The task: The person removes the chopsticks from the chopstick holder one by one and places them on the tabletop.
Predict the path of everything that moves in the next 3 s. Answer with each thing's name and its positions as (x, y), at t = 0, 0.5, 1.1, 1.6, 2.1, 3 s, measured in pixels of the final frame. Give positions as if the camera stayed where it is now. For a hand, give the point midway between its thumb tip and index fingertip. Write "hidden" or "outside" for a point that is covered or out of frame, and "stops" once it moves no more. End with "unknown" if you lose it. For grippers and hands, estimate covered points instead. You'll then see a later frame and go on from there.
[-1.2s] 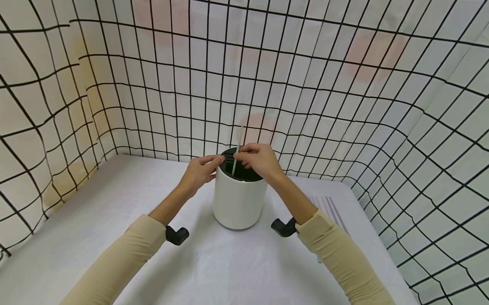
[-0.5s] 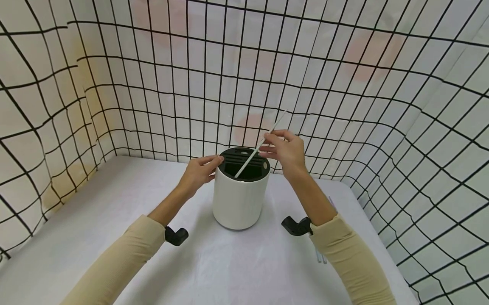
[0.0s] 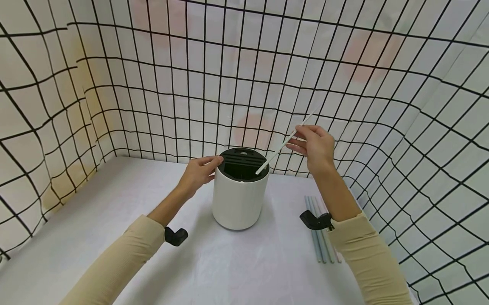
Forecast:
pale green chopstick: (285, 143) (304, 160) (304, 194) (306, 220) (308, 228) (307, 229)
right hand: (300, 127) (315, 142) (310, 174) (306, 196) (307, 207) (307, 211)

